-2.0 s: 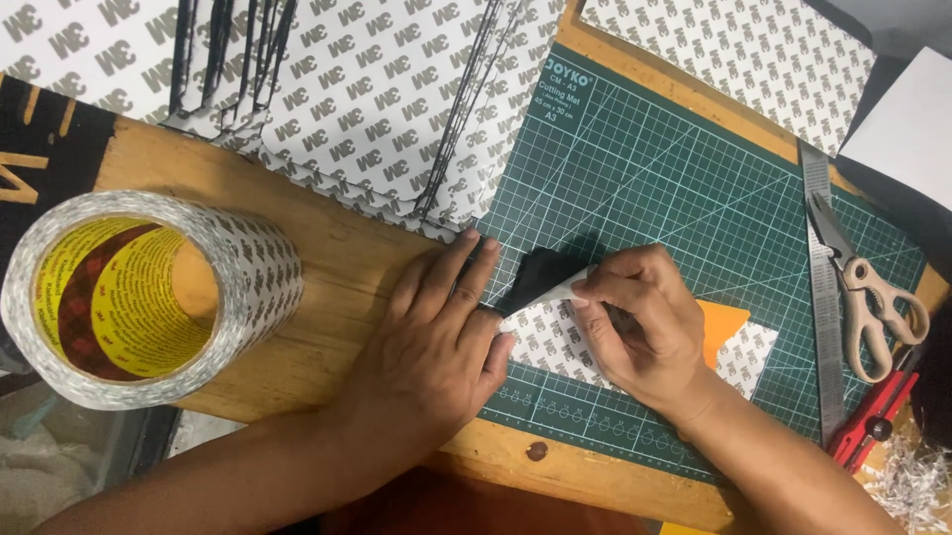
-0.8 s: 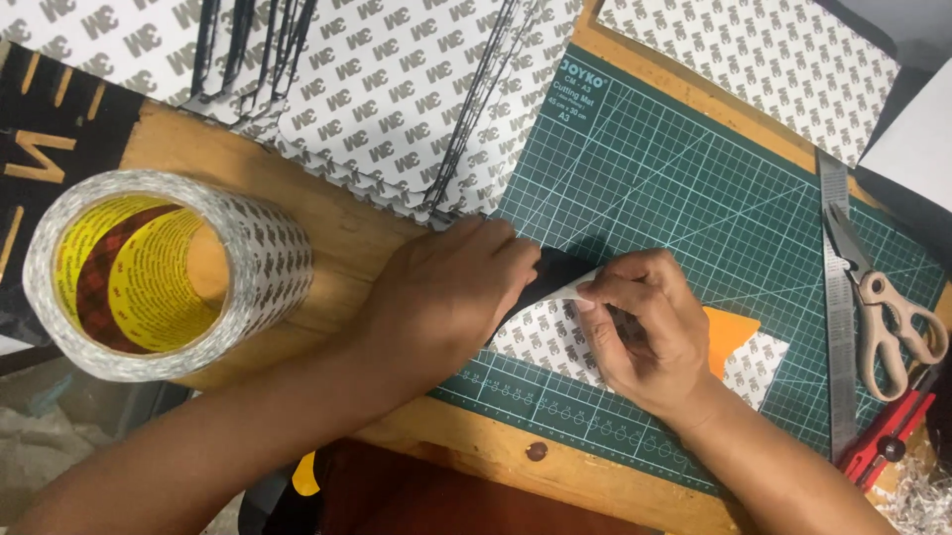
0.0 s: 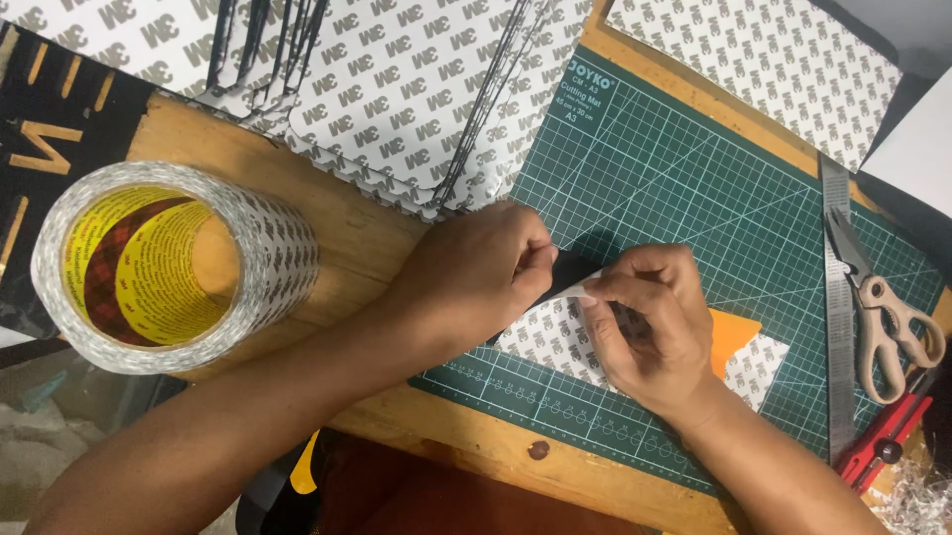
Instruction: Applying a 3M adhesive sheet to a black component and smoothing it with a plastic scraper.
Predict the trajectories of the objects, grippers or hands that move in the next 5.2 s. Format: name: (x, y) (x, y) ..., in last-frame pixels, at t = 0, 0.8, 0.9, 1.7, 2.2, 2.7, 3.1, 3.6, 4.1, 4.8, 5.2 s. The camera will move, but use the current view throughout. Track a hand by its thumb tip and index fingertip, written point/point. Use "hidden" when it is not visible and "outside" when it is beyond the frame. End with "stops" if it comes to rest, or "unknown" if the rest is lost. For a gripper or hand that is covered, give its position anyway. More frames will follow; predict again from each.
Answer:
left hand: (546, 260)/(524, 283) (546, 265)/(543, 278) (545, 257)/(535, 275) (517, 288)/(540, 277) (556, 335)/(542, 249) (567, 270)/(536, 286) (564, 259)/(536, 297) (544, 256)/(540, 286) (535, 249)/(542, 276) (541, 257)/(541, 274) (543, 254)/(543, 274)
right hand: (587, 293)/(597, 285) (590, 290)/(594, 280) (589, 290)/(594, 280) (592, 294)/(595, 281) (582, 294)/(587, 282) (578, 296)/(585, 272) (578, 297)/(584, 273) (582, 291)/(602, 261) (603, 309)/(622, 298) (585, 308)/(590, 288) (584, 312)/(587, 285)

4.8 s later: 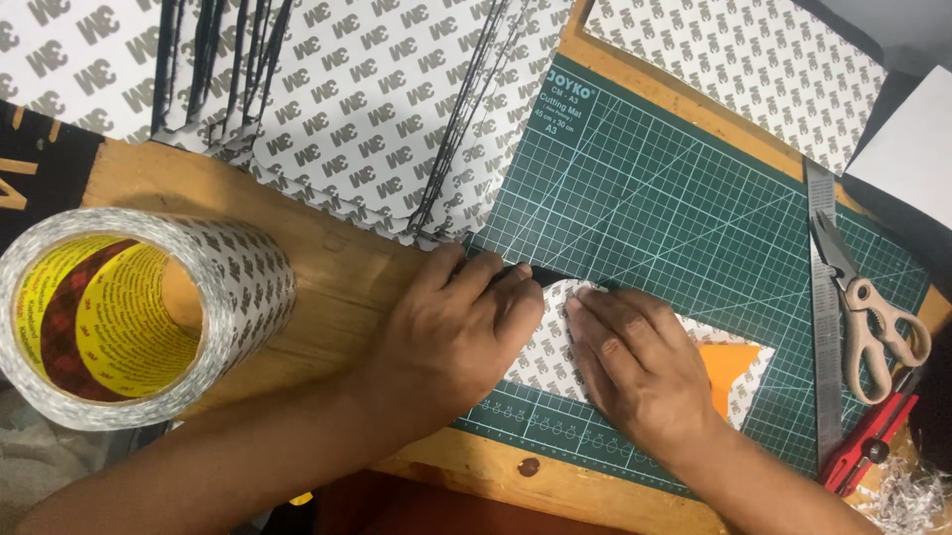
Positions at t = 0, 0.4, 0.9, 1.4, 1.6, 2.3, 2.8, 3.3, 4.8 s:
left hand: (517, 280)/(519, 297) (519, 278)/(520, 298) (524, 270)/(519, 298) (528, 280)/(521, 295) (524, 272)/(518, 300) (524, 275)/(516, 304) (524, 286)/(523, 293) (523, 284)/(521, 296) (522, 283)/(521, 277)
right hand: (566, 325)/(571, 307) (565, 330)/(567, 304) (561, 335)/(560, 297) (561, 335)/(554, 294) (561, 330)/(550, 294) (559, 336)/(554, 298) (557, 342)/(550, 298) (559, 337)/(552, 292) (551, 343)/(543, 278)

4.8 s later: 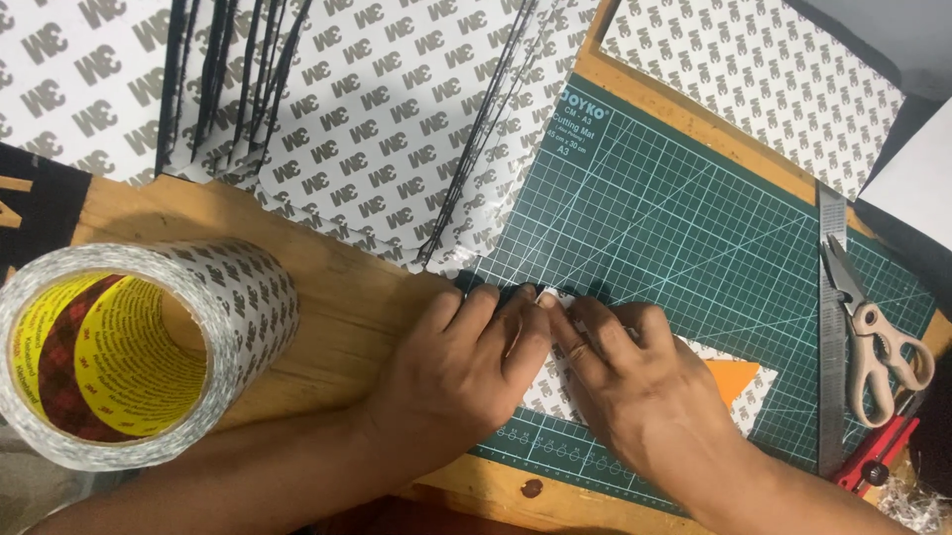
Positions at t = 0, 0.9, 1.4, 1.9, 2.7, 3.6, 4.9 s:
left hand: (534, 313)/(532, 306) (513, 311)/(518, 309) (517, 329)/(518, 317) (551, 367)/(540, 306) (542, 350)/(532, 315) (557, 378)/(568, 322) (534, 390)/(559, 325)
right hand: (558, 366)/(552, 301) (553, 365)/(542, 293) (554, 370)/(541, 287) (569, 361)/(550, 285) (574, 356)/(550, 294) (686, 391)/(716, 341) (723, 426)/(776, 391)

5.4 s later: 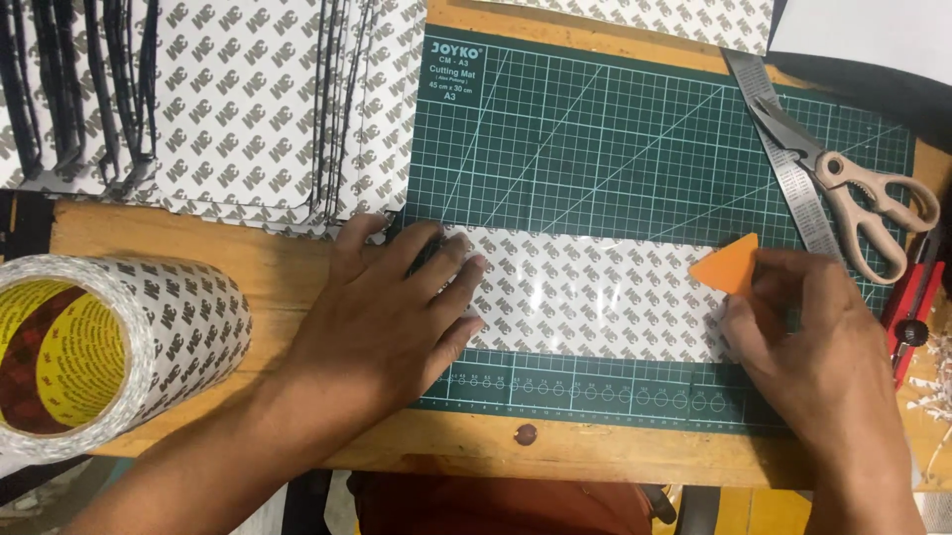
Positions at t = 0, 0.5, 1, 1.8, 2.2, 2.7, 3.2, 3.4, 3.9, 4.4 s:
orange plastic scraper: (733, 275) (711, 261) (547, 279) (489, 250) (470, 241) (463, 233) (494, 287) (474, 279) (460, 280) (458, 283)
left hand: (478, 321)/(474, 264) (487, 329)/(475, 267) (492, 333)/(466, 269) (490, 330)/(442, 291) (489, 336)/(429, 295) (487, 326)/(459, 263) (487, 332)/(471, 246) (491, 367)/(467, 239) (444, 300)/(452, 257) (422, 288)/(452, 244)
right hand: (738, 309)/(775, 260) (720, 300)/(730, 216) (566, 312)/(543, 249) (511, 277)/(486, 229) (488, 266)/(474, 216) (473, 267)/(464, 210) (509, 321)/(521, 292) (506, 315)/(481, 257) (485, 309)/(465, 250) (505, 314)/(468, 259)

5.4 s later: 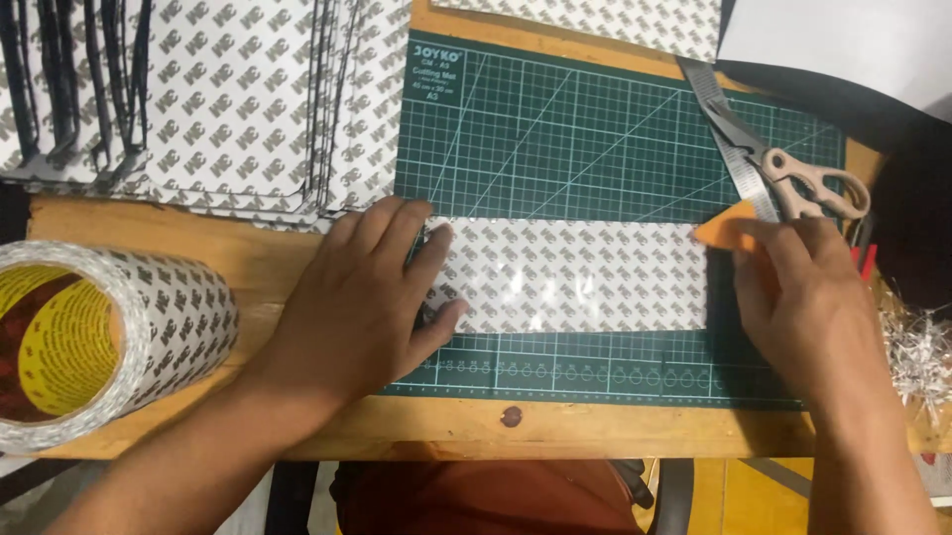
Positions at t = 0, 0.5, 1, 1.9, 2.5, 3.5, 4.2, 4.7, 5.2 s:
3M adhesive sheet bonded to black panel: (565, 276) (572, 279) (583, 294) (613, 291) (566, 257) stops
orange plastic scraper: (738, 235) (762, 216) (762, 216) (762, 216) (763, 229) (757, 233) (770, 222) (634, 243) (624, 203)
left hand: (462, 304)/(443, 232) (464, 308)/(448, 233) (459, 309)/(449, 236) (456, 270)/(468, 197) (497, 324)/(494, 274) (585, 386)/(591, 296) (581, 380)/(592, 293) (584, 384)/(588, 297) (582, 389)/(587, 299)
right hand: (749, 259)/(741, 227) (643, 282)/(663, 209) (675, 293)/(691, 293) (732, 318)/(737, 303) (747, 251)/(767, 221) (759, 254)/(780, 251) (760, 249)/(802, 228) (638, 291)/(642, 231) (626, 235)/(623, 191)

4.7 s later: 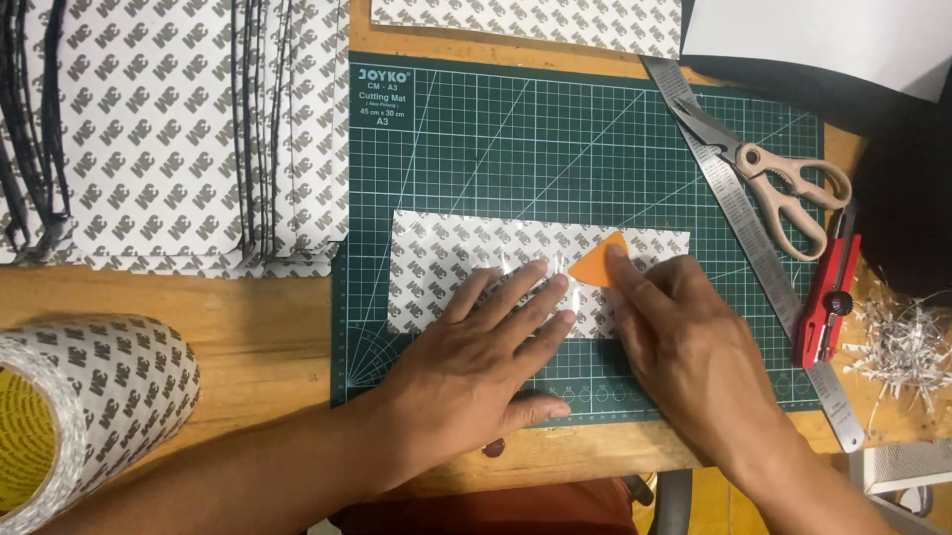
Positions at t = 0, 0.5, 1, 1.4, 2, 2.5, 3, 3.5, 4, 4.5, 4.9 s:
3M adhesive sheet bonded to black panel: (538, 278) (538, 278) (538, 278) (538, 278) (538, 278) (538, 278) (538, 278) (543, 280) (635, 275) (577, 268) (566, 285)
orange plastic scraper: (604, 266) (589, 224) (590, 249) (578, 256) (540, 242) (561, 250) (737, 267) (741, 275) (746, 285) stops
left hand: (565, 410)/(564, 317) (564, 414)/(564, 319) (564, 416)/(563, 316) (569, 422)/(568, 311) (569, 422)/(571, 314) (564, 420)/(569, 316) (556, 409)/(563, 301) (448, 264)/(448, 185) (460, 232)/(471, 249) (527, 336)/(527, 275) (545, 378)/(519, 311)
right hand: (615, 309)/(616, 246) (598, 252)/(592, 206) (600, 284)/(597, 235) (592, 291)/(586, 249) (555, 277)/(548, 234) (573, 288)/(564, 245) (755, 290)/(755, 261) (631, 295)/(643, 204) (754, 370)/(776, 334) (564, 415)/(594, 353) (728, 304)/(754, 276)

